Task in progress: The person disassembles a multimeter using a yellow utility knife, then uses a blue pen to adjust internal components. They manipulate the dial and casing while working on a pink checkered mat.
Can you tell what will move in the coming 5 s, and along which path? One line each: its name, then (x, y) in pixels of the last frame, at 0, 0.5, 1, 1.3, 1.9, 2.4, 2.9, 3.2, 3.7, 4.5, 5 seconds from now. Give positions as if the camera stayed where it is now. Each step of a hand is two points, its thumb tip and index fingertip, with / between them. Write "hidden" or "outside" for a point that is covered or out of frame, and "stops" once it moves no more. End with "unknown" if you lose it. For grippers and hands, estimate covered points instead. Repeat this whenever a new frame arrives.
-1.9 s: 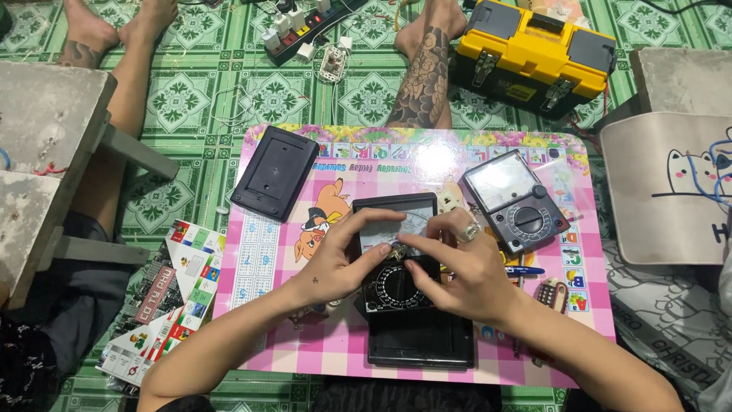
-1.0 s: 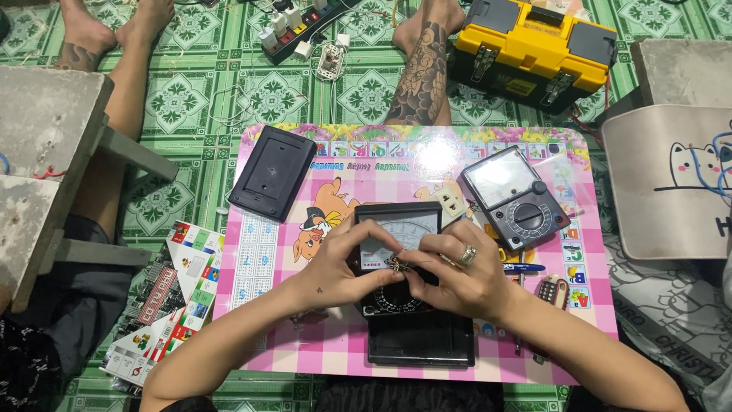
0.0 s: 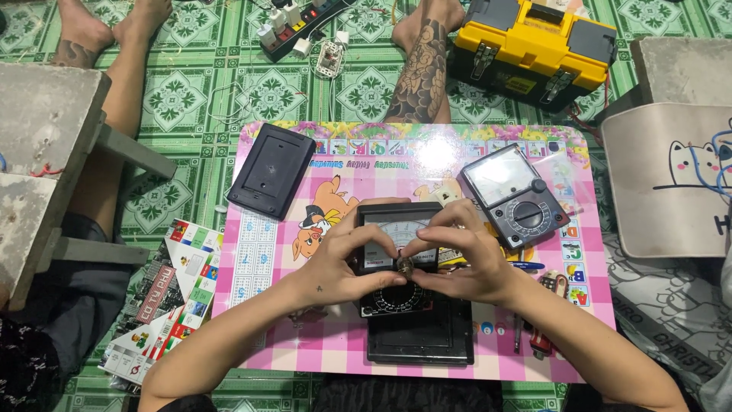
black opened analog multimeter: (397, 259) (392, 260) (396, 262) (393, 262) (393, 265) (391, 264) (393, 261) (394, 261) (394, 262) (393, 257) (413, 223)
small metal ring: hidden hidden hidden hidden hidden hidden hidden (410, 271) (410, 271) (430, 253) (461, 224)
left hand: (401, 278)/(394, 251) (402, 274)/(397, 254) (391, 274)/(388, 267) (400, 275)/(406, 254) (389, 275)/(392, 265) (388, 275)/(391, 267) (393, 272)/(397, 263) (392, 276)/(396, 264) (391, 283)/(393, 265) (396, 269)/(392, 238) (421, 231)/(411, 198)
right hand: (407, 265)/(413, 238) (406, 263)/(417, 248) (409, 270)/(414, 260) (409, 268)/(413, 260) (413, 270)/(415, 268) (409, 266)/(414, 255) (404, 269)/(411, 256) (408, 270)/(421, 257) (414, 273)/(424, 267) (421, 256)/(435, 236) (467, 229)/(489, 187)

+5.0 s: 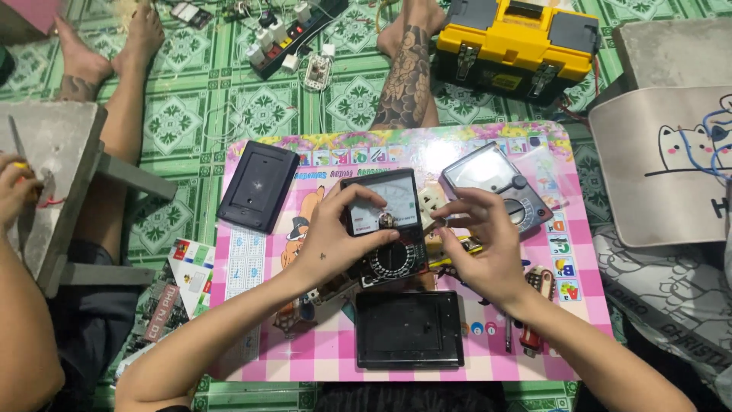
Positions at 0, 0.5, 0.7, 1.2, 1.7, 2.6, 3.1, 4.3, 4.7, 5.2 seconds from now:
black opened analog multimeter: (387, 229) (417, 214) (415, 212) (404, 212) (404, 220) (408, 230) (407, 231) (405, 232) stops
small metal ring: (433, 227) (460, 208) (458, 209) (452, 223) (451, 224) (450, 225) (450, 223) (446, 233) (445, 236) (446, 241)
left hand: (395, 237)/(383, 205) (415, 221)/(407, 184) (410, 217)/(397, 177) (398, 221)/(392, 207) (391, 220)/(388, 212) (399, 234)/(394, 230) (386, 228)/(381, 226) (386, 227)/(395, 225) (386, 228)/(393, 223) (386, 228)/(391, 230)
right hand: (441, 231)/(457, 189) (464, 214)/(474, 181) (462, 216)/(472, 180) (462, 235)/(474, 190) (460, 229)/(469, 187) (454, 225)/(460, 190) (454, 222)/(460, 190) (450, 239)/(462, 199) (452, 246)/(462, 206) (449, 254)/(457, 214)

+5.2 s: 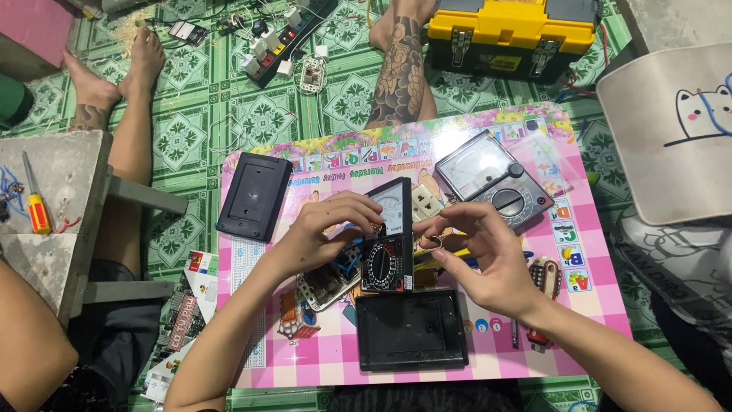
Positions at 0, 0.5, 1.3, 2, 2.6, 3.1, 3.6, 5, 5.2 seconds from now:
left hand: (371, 232)/(374, 235) (369, 234)/(371, 242) (370, 226)/(377, 236) (369, 228)/(375, 231) (372, 232)/(382, 222) (369, 236)/(378, 225) (368, 234)/(380, 226) (379, 248)/(381, 237) (380, 247)/(384, 235)

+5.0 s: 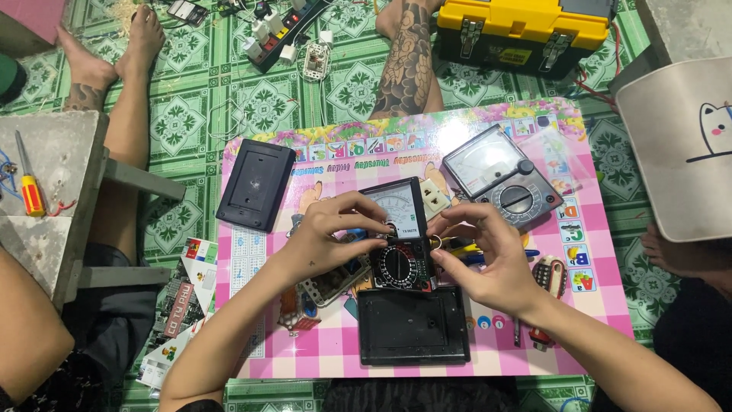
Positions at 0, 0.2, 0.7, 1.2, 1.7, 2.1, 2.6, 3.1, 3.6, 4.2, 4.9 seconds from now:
left hand: (386, 242)/(389, 231) (386, 241)/(391, 229) (385, 239)/(394, 230) (386, 241)/(389, 225) (381, 242)/(386, 212) (380, 241)/(386, 211) (381, 243)/(385, 209) (382, 244)/(387, 206) (382, 241)/(386, 205) (385, 240)/(388, 211) (388, 235)/(388, 239)
right hand: (436, 252)/(443, 210) (434, 253)/(443, 212) (434, 253)/(440, 213) (424, 239)/(407, 241) (403, 236)/(387, 209) (404, 239)/(386, 210) (401, 237)/(385, 209) (413, 230)/(400, 198) (417, 225)/(405, 196) (435, 210)/(425, 190) (429, 212)/(420, 201)

